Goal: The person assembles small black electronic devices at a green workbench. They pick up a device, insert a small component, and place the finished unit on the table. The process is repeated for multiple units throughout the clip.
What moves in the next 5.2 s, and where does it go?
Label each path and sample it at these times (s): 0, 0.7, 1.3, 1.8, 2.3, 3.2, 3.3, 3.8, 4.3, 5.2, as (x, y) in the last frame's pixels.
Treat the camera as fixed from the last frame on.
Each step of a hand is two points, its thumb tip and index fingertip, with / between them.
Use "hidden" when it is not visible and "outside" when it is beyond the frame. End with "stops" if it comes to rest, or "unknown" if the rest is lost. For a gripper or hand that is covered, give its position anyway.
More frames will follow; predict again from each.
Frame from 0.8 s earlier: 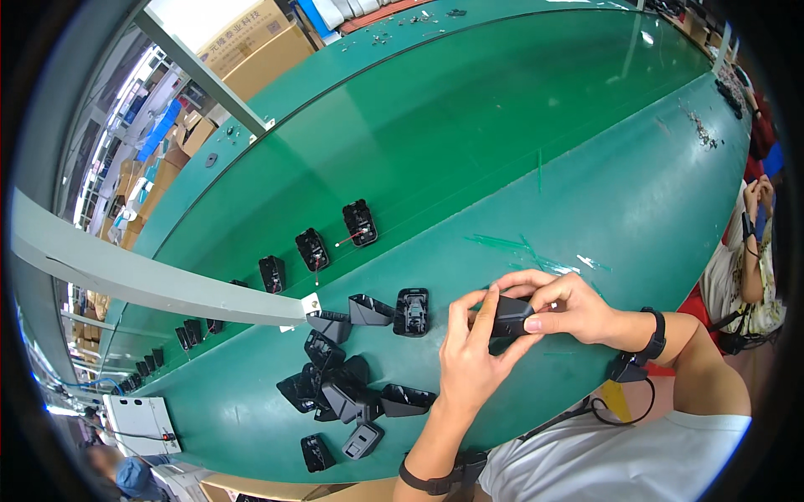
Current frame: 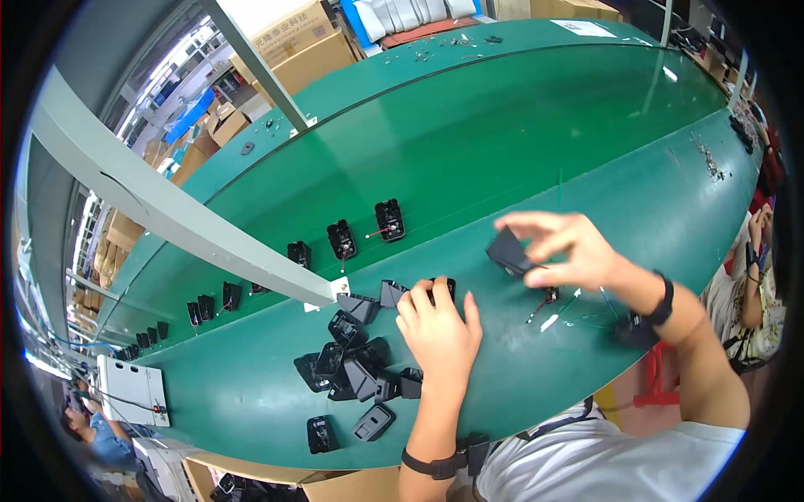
black plastic device housing: (509, 252) (432, 205) stops
black plastic device housing: (440, 291) (471, 299) (495, 297) (512, 294) (526, 305) (523, 296) (525, 298) (526, 303) stops
small black wired component: (550, 295) (550, 295) (535, 279) (532, 284) (536, 293) (533, 308) (533, 310) (534, 314) hidden hidden
left hand: (468, 295)/(445, 280) (499, 319)/(469, 282) (508, 318)/(500, 280) (520, 313)/(495, 260) (520, 335)/(511, 280) (518, 303)/(505, 264) (519, 302)/(509, 264) (516, 298)/(513, 271) (518, 298)/(516, 270) (506, 293)/(503, 280)
right hand: (530, 290)/(524, 272) (530, 251)/(519, 228) (535, 271)/(522, 268) (537, 283)/(533, 276) (545, 295)/(544, 290) (539, 312)/(538, 306) (538, 313)/(539, 305) (544, 314)/(546, 309) (533, 328)/(531, 321) (541, 311)/(537, 320)

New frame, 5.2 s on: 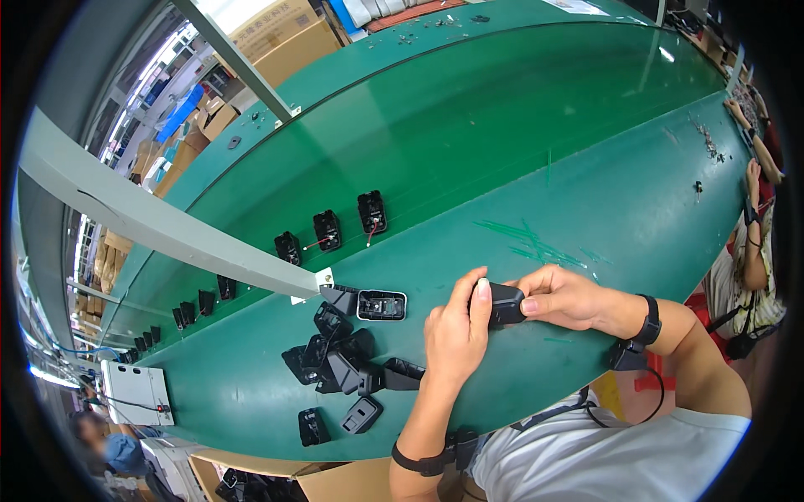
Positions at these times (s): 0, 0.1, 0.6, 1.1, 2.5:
black plastic device housing: (501, 305) (502, 309) (435, 213) (407, 199) (407, 199)
black plastic device housing: (382, 305) (382, 305) (374, 306) (388, 299) (471, 295)
left hand: (484, 287)/(482, 272) (484, 288)/(479, 274) (424, 290)/(385, 276) (439, 310)/(403, 279) (489, 306)/(463, 260)
right hand: (522, 306)/(518, 314) (521, 304)/(514, 315) (456, 240)/(451, 220) (511, 187)/(502, 159) (502, 280)/(492, 275)

